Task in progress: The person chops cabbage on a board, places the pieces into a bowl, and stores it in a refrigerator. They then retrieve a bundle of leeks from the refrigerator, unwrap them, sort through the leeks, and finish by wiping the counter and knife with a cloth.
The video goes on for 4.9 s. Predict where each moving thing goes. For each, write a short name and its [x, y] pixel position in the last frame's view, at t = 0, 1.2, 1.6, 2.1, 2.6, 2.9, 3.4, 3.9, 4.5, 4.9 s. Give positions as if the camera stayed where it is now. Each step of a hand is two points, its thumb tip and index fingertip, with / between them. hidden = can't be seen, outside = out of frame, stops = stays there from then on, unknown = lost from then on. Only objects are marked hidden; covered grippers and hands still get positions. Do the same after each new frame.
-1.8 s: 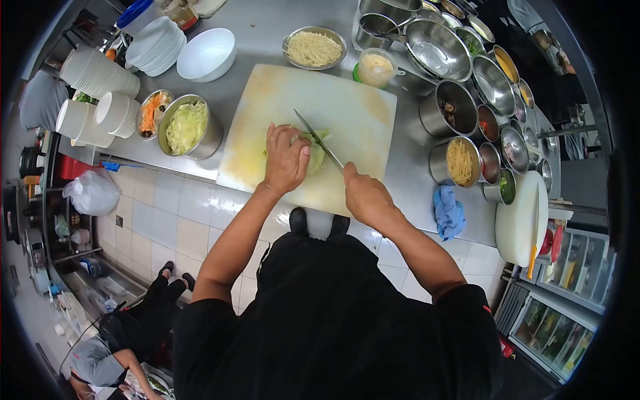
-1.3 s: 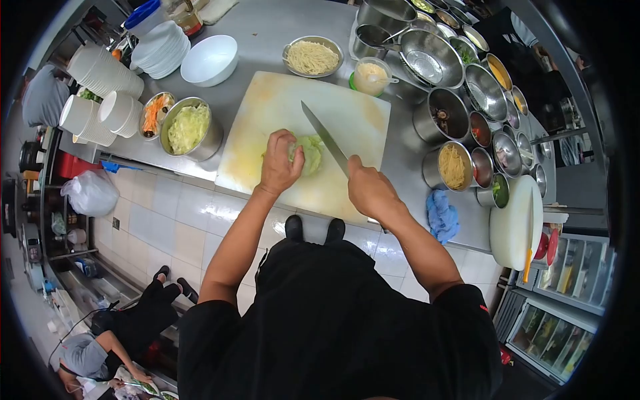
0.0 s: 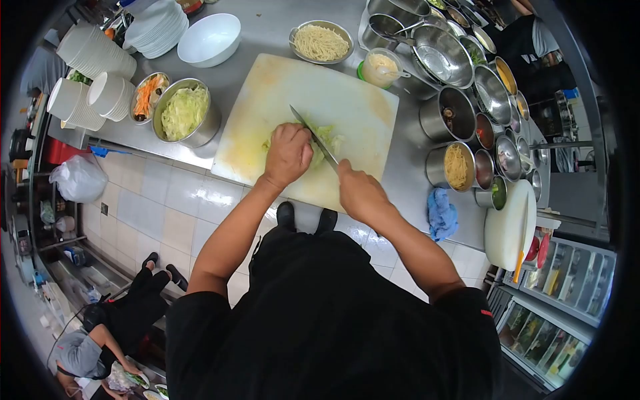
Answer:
large kitchen knife: [323, 148] [334, 156] [314, 144] [317, 151] [321, 158] [313, 148] [320, 160] [315, 146] [310, 150] [311, 161]
left hand: [305, 142]/[309, 134] [299, 140]/[301, 127] [297, 140]/[301, 127] [295, 140]/[299, 128] [294, 141]/[295, 129] [293, 141]/[294, 132] [291, 146]/[293, 136] stops
right hand: [355, 185]/[353, 178] [369, 194]/[367, 185] [342, 178]/[340, 170] [345, 182]/[343, 173] [359, 193]/[358, 187] [338, 174]/[337, 167] [349, 194]/[357, 191] [332, 170]/[339, 166] [328, 173]/[336, 170] [337, 189]/[344, 186]

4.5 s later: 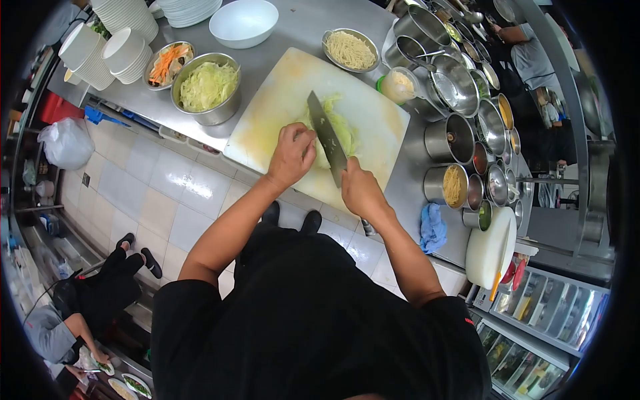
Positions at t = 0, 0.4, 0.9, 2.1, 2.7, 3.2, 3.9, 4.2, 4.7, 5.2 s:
large kitchen knife: [332, 148] [335, 157] [326, 145] [326, 154] [325, 154] [313, 150] [322, 144] [331, 150] [321, 144] [321, 145]
left hand: [310, 143]/[315, 132] [310, 141]/[315, 131] [308, 143]/[316, 132] [294, 146]/[297, 136] [292, 147]/[293, 136] [287, 148]/[289, 137] [307, 142]/[306, 134] [303, 143]/[305, 134] [300, 144]/[303, 135] [298, 149]/[299, 142]
right hand: [346, 173]/[352, 171] [357, 188]/[363, 186] [342, 176]/[343, 170] [355, 186]/[353, 180] [351, 186]/[350, 180] [343, 181]/[342, 173] [335, 167]/[343, 165] [357, 180]/[357, 173] [348, 172]/[346, 164] [337, 163]/[344, 161]

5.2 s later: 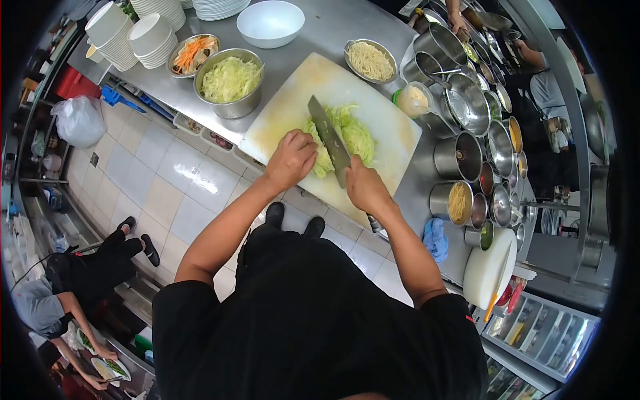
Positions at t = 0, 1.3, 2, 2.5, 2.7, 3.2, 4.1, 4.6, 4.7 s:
large kitchen knife: [335, 149] [335, 161] [323, 163] [325, 165] [327, 163] [331, 164] [326, 165] stops
left hand: [312, 151]/[315, 144] [307, 154]/[310, 146] [306, 156]/[307, 148] [298, 160]/[285, 132] [309, 163]/[305, 142] [302, 157]/[304, 149] [306, 166]/[307, 153] [302, 157]/[304, 149] [301, 157]/[304, 149]
right hand: [349, 168]/[356, 167] [351, 184]/[357, 182] [347, 190]/[347, 184] [344, 187]/[348, 185] [348, 186]/[350, 181] [346, 186]/[353, 184] [343, 184]/[351, 182] [352, 192]/[356, 189] [348, 194]/[356, 192]

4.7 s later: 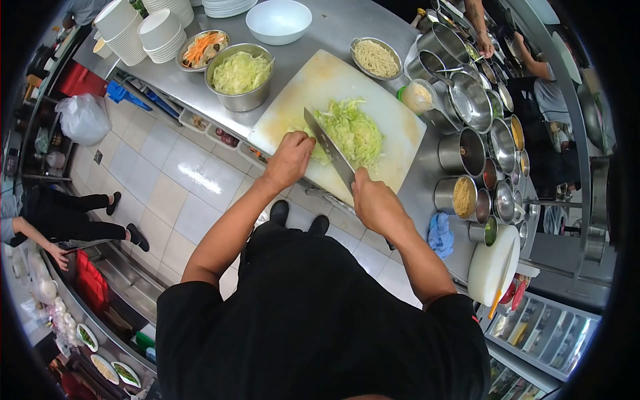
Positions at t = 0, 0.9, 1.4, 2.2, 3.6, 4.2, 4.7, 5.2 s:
large kitchen knife: [336, 158] [341, 150] [332, 153] [331, 157] [385, 171] [379, 139] [352, 139] [371, 164]
green cabbage: [347, 135] [352, 131] [350, 133] [351, 134] [348, 130] [348, 130] [348, 130] [346, 122]
left hand: [309, 148]/[313, 140] [323, 144]/[326, 138] [313, 148]/[317, 141] [306, 151]/[311, 146] [291, 144]/[292, 130] [317, 134]/[305, 133] [284, 130]/[293, 121] [351, 155]/[373, 148]
right hand: [357, 183]/[364, 181] [357, 169]/[362, 170] [359, 183]/[357, 175] [358, 182]/[358, 178] [390, 195]/[393, 194] [382, 151]/[388, 156] [349, 150]/[353, 153] [359, 185]/[373, 168]

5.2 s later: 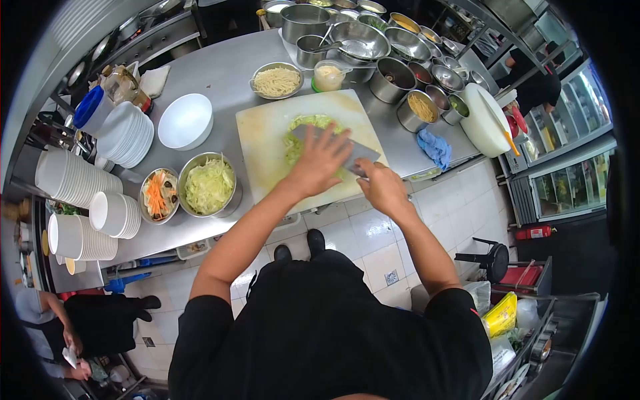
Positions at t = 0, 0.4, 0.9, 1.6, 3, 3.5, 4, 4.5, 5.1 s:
large kitchen knife: [355, 156] [372, 157] [358, 131] stops
green cabbage: [311, 146] [326, 151] [327, 141] [327, 141] [313, 149] [319, 147] stops
left hand: [339, 164]/[347, 146] [317, 140]/[321, 128] [282, 149]/[283, 135] [277, 146]/[271, 145] [279, 152]/[274, 150] [292, 141]/[288, 140] [311, 125]/[306, 123] [439, 194]/[454, 190] [411, 227]/[422, 217]
right hand: [363, 176]/[359, 158] [406, 185]/[401, 166] [366, 158]/[366, 142] [316, 139]/[311, 129] [326, 128]/[322, 123] [306, 153]/[306, 150] [328, 126]/[321, 122] [454, 170]/[448, 169] [503, 216]/[501, 215]

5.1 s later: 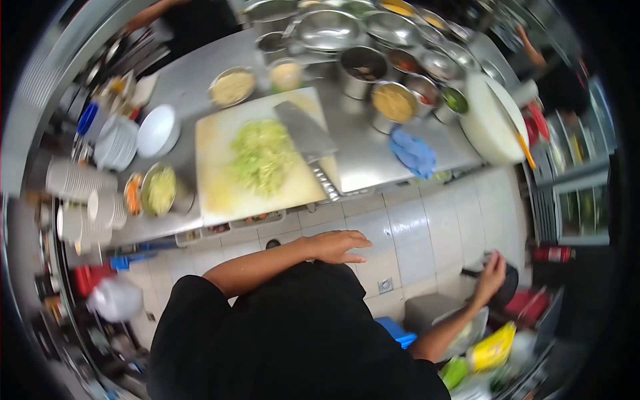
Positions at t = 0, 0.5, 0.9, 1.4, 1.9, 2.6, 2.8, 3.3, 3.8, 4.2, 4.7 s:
green cabbage: [264, 155] [267, 158] [268, 158] [268, 155] [275, 142] [272, 149] stops
left hand: [352, 250]/[370, 241] [179, 242]/[177, 237] [153, 191]/[147, 180] [166, 183]/[163, 168] [159, 193]/[152, 178] [162, 212]/[130, 183] [167, 211]/[137, 180] [164, 199]/[135, 172] [170, 180]/[160, 162] [210, 146]/[209, 134] [175, 140]/[173, 139]
right hand: [494, 251]/[494, 248] [235, 163]/[236, 129] [240, 179]/[230, 161] [236, 140]/[233, 129] [248, 116]/[246, 107] [162, 200]/[159, 189] [167, 208]/[156, 186] [147, 194]/[146, 185] [177, 150]/[179, 144] [243, 167]/[241, 162] [245, 171]/[242, 165]

